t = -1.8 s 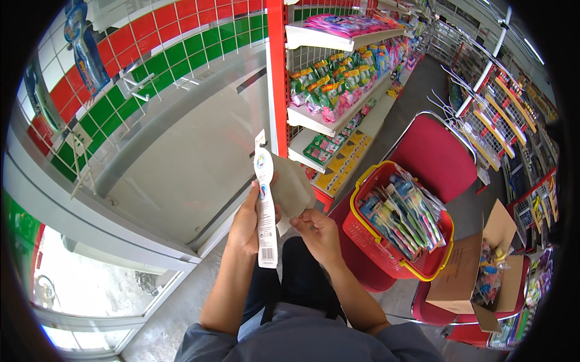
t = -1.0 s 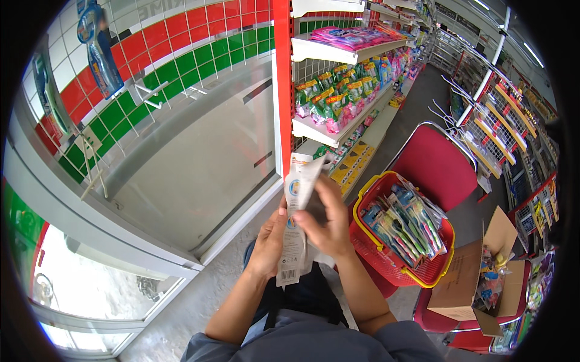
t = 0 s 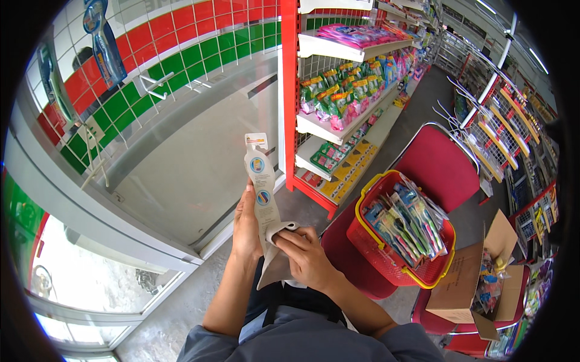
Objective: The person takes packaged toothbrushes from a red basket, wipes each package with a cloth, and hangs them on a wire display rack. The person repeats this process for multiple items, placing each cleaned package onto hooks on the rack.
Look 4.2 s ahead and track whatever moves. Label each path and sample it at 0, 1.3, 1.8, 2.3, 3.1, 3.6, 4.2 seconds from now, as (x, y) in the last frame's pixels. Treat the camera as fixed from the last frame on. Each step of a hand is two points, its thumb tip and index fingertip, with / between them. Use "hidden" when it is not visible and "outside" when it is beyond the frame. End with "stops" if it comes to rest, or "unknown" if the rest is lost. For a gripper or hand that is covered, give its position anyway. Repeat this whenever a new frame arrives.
blue toothbrush package with white brush: (265, 201) (298, 221) (281, 223) (273, 211) (249, 190) (238, 198) (249, 198)
off-white cleaning cloth: (276, 249) (317, 215) (349, 186) (286, 225) (268, 240) (298, 257) (255, 205)
left hand: (249, 187)/(260, 174) (291, 225)/(297, 201) (274, 216)/(280, 196) (260, 203)/(272, 186) (229, 182)/(244, 168) (223, 181)/(237, 168) (226, 179)/(258, 162)
right hand: (287, 252)/(273, 237) (318, 181)/(315, 166) (370, 163)/(364, 149) (294, 219)/(277, 198) (278, 253)/(255, 243) (313, 243)/(295, 226) (260, 221)/(248, 191)

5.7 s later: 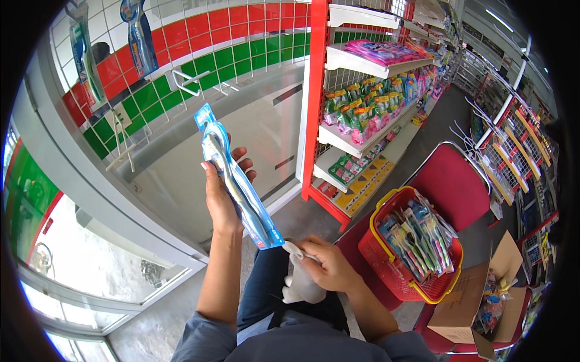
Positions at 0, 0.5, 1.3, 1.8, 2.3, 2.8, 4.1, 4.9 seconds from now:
blue toothbrush package with white brush: (237, 179) (254, 180) (240, 187) (300, 230) (298, 234) (293, 229) (294, 226) (289, 223)
off-white cleaning cloth: (302, 276) (295, 247) (299, 277) (325, 196) (318, 203) (319, 191) (310, 217) (301, 236)
left hand: (196, 163)/(232, 146) (222, 161)/(269, 171) (207, 173)/(242, 166) (282, 214)/(309, 232) (288, 220)/(310, 239) (274, 217)/(304, 233) (285, 222)/(303, 230) (285, 220)/(288, 196)
right hand: (302, 258)/(290, 243) (300, 239)/(282, 217) (298, 261)/(284, 244) (324, 175)/(327, 147) (312, 169)/(306, 174) (336, 162)/(317, 164) (324, 168)/(310, 185) (304, 197)/(298, 187)

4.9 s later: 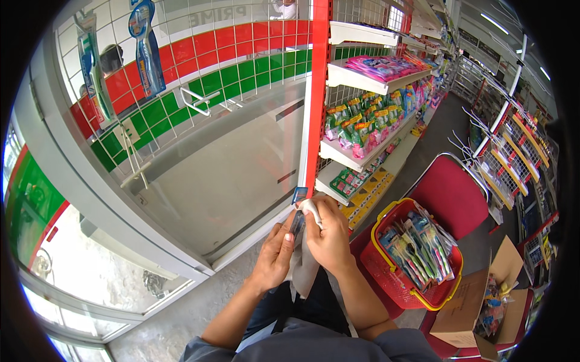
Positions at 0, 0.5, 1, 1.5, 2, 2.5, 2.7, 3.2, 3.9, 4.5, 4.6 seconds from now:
blue toothbrush package with white brush: (295, 237) (287, 240) (283, 236) (257, 210) (212, 124) (168, 33) (166, 31) (163, 37) (159, 41) (151, 41) (151, 41)
off-white cleaning cloth: (306, 249) (298, 250) (308, 253) (306, 259) (264, 258) (224, 169) (221, 163) (217, 156) (218, 166) (368, 226) (385, 228)
left hand: (291, 234)/(293, 211) (276, 224)/(294, 217) (261, 218)/(292, 225) (230, 193)/(256, 192) (170, 102)/(200, 93) outside outside outside (160, 20)/(160, 24) (152, 32)/(141, 43) (150, 31)/(135, 40)
right hand: (309, 212)/(303, 203) (295, 230)/(289, 213) (303, 213)/(297, 197) (293, 240)/(286, 228) (239, 198)/(236, 177) (187, 67)/(186, 66) (186, 65)/(184, 63) (186, 73)/(181, 72) (188, 77)/(194, 66) (398, 140)/(384, 117) (423, 150)/(408, 127)

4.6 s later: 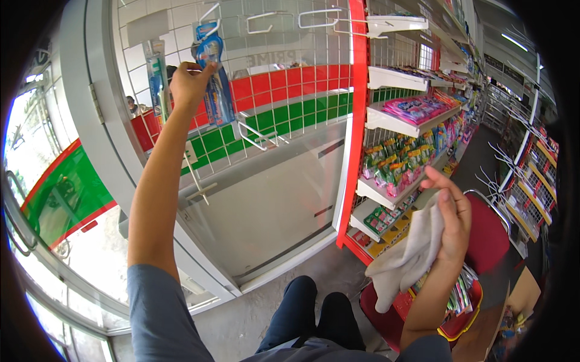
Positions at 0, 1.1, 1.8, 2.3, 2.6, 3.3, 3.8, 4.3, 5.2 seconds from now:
off-white cleaning cloth: (408, 253) (446, 316) (438, 319) (448, 316) (439, 318) (373, 319) (389, 250) (320, 220) (368, 244)
blue toothbrush package with purple bristles: hidden (468, 264) (463, 267) (463, 257) (428, 257) (334, 258) (364, 227) (318, 203) (335, 203)
left hand: (213, 65)/(197, 71) (409, 268)/(411, 270) (401, 280)/(403, 283) (407, 301)/(411, 299) (402, 309)/(409, 292) (340, 281)/(351, 265) (358, 263)/(368, 246) (312, 228)/(326, 219) (318, 222)/(342, 222)
right hand: (440, 189)/(430, 170) (483, 282)/(484, 276) (465, 283)/(470, 280) (468, 296)/(479, 287) (441, 301)/(455, 287) (361, 304)/(375, 285) (397, 210)/(410, 214) (321, 227)/(322, 208) (378, 225)/(378, 211)

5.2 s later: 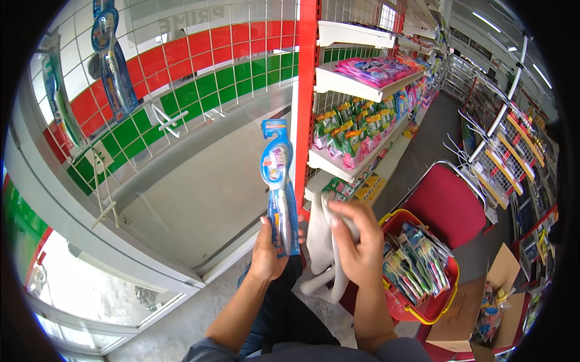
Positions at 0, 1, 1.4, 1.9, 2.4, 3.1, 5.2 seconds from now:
off-white cleaning cloth: (324, 249) (303, 283) (363, 206) (335, 201) (345, 233) (347, 199) (279, 276)
blue toothbrush package with purple bristles: (280, 188) (284, 189) (314, 212) (309, 243) (316, 245) (305, 203) (262, 188)
left hand: (259, 216)/(290, 212) (261, 215)/(289, 213) (300, 249)/(312, 241) (292, 268)/(302, 264) (297, 273)/(309, 269) (291, 242)/(290, 223) (251, 197)/(261, 178)
right hand: (336, 222)/(335, 205) (304, 268)/(295, 258) (407, 170)/(406, 150) (326, 202)/(327, 183) (346, 182)/(337, 190) (373, 177)/(368, 146) (292, 267)/(285, 250)

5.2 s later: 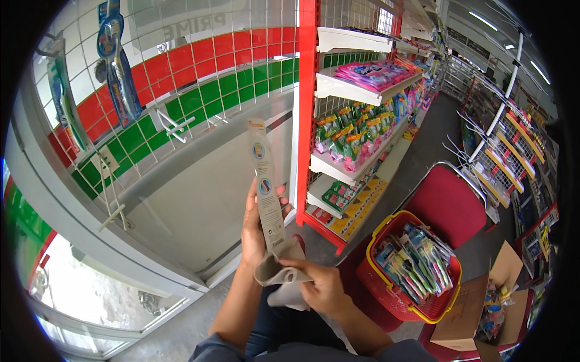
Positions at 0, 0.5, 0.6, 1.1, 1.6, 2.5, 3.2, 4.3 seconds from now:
off-white cleaning cloth: (284, 277) (345, 202) (336, 190) (298, 209) (305, 286) (377, 225) (374, 232) (395, 266)
blue toothbrush package with purple bristles: (266, 192) (302, 210) (306, 218) (294, 208) (284, 196) (341, 260) (343, 263) (359, 290)
left hand: (256, 200)/(265, 182) (283, 220)/(300, 198) (289, 222)/(304, 198) (274, 210)/(289, 191) (266, 198)/(288, 191) (329, 263)/(346, 242) (333, 264)/(350, 247) (346, 299)/(361, 277)
right hand: (297, 268)/(290, 252) (359, 166)/(357, 148) (327, 170)/(331, 140) (305, 228)/(291, 199) (314, 278)/(297, 260) (377, 208)/(392, 179) (391, 216)/(407, 180) (422, 212)/(409, 205)

